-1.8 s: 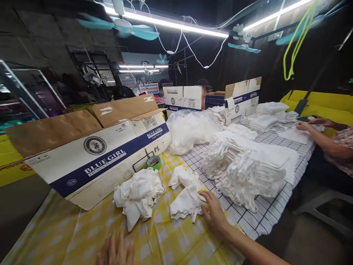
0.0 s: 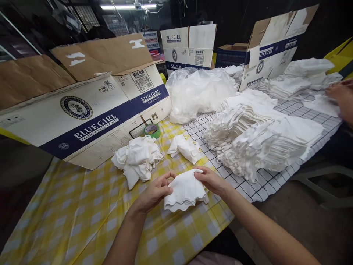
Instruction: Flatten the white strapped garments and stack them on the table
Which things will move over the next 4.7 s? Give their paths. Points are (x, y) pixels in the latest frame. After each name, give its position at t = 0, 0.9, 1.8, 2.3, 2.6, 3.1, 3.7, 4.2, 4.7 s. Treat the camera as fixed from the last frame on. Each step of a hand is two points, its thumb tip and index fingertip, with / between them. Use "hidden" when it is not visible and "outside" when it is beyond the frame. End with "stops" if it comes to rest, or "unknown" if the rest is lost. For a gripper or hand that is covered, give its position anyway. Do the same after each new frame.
white strapped garment: (185, 190) (187, 191) (181, 197) (179, 196) (179, 193) (178, 194) (177, 202) (176, 203) (173, 208)
left hand: (175, 190)/(177, 180) (175, 192)/(174, 176) (165, 194)/(166, 182) (163, 196)/(164, 184) (166, 199)/(169, 187) (158, 193)/(166, 187) (164, 204)/(169, 191) (155, 219)/(158, 190) (161, 213)/(161, 190)
right hand: (195, 174)/(192, 174) (198, 190)/(197, 183) (192, 206)/(190, 189) (190, 206)/(187, 180) (183, 206)/(179, 188) (184, 180)/(181, 183) (187, 172)/(184, 184) (187, 174)/(181, 184) (185, 175)/(176, 186)

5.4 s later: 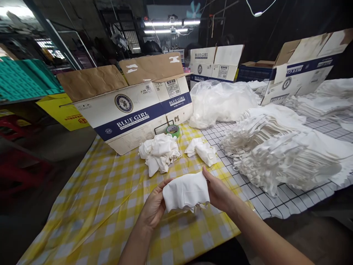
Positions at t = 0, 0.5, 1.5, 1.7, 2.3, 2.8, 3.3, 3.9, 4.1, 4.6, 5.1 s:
white strapped garment: (186, 192) (187, 193) (184, 194) (185, 194) (183, 194) (190, 186) (193, 173) (187, 159) (189, 136) (200, 130) (198, 129)
left hand: (173, 187)/(172, 180) (177, 190)/(176, 176) (173, 187)/(173, 182) (172, 187)/(171, 182) (177, 188)/(172, 182) (192, 182)/(186, 174) (190, 173)/(192, 168) (186, 155)/(182, 150) (187, 134)/(184, 131) (196, 129)/(197, 127) (193, 130)/(189, 124)
right hand: (203, 168)/(189, 177) (202, 170)/(191, 179) (201, 193)/(199, 192) (200, 193)/(202, 196) (203, 174)/(191, 182) (194, 189)/(189, 184) (198, 174)/(194, 169) (201, 160)/(201, 152) (202, 151)/(206, 143) (202, 152)/(201, 147) (207, 146)/(206, 145)

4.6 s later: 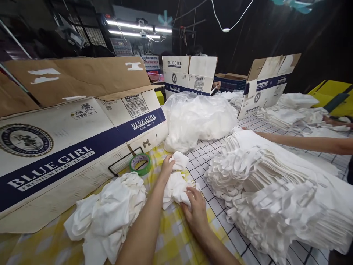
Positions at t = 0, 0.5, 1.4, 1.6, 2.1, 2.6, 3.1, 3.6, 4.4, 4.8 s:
white strapped garment: (183, 190) (187, 189) (175, 227) (173, 245) outside outside outside outside outside outside
left hand: (175, 161)/(175, 157) (170, 164)/(165, 155) (175, 249)/(178, 224) outside/(171, 235) outside/(161, 261) outside outside outside outside outside
right hand: (185, 203)/(183, 193) (192, 195)/(189, 191) outside/(174, 249) outside outside/(199, 255) outside/(206, 257) outside/(211, 256) outside/(218, 263) outside outside

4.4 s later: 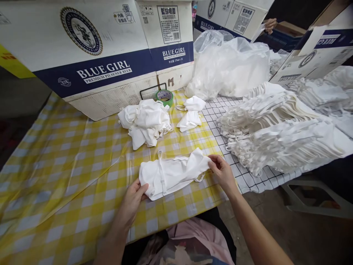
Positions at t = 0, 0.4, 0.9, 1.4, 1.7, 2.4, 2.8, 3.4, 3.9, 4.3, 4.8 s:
white strapped garment: (173, 174) (170, 177) (183, 170) (195, 168) (197, 166) (201, 165) (202, 164) (208, 164) (207, 173) (203, 175) (201, 174)
left hand: (151, 183)/(150, 176) (152, 185)/(153, 176) (163, 177)/(165, 170) (172, 176)/(170, 167) (178, 172)/(177, 165) (182, 168)/(181, 175) (182, 167)/(182, 172) (183, 171)/(179, 163) (189, 168)/(191, 161) (185, 170)/(188, 163) (183, 172)/(187, 163)
right hand: (210, 162)/(209, 158) (188, 187)/(189, 172) (190, 173)/(186, 170) (214, 165)/(205, 163) (216, 165)/(205, 163) (211, 169)/(207, 161) (206, 174)/(208, 159) (211, 171)/(207, 176) (203, 173)/(199, 181) (204, 170)/(198, 171) (200, 174)/(198, 162)

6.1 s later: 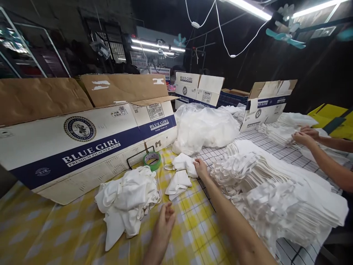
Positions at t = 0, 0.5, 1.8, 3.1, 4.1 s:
white strapped garment: (191, 166) (195, 166) (197, 172) stops
white strapped garment: (178, 184) (181, 179) (189, 264) outside outside
left hand: (176, 213)/(172, 205) (180, 184)/(172, 175) (182, 257)/(184, 227) outside/(174, 256) outside
right hand: (196, 161)/(195, 160) (196, 172)/(202, 164) (197, 239)/(190, 231) outside/(189, 261) (201, 260)/(196, 264)

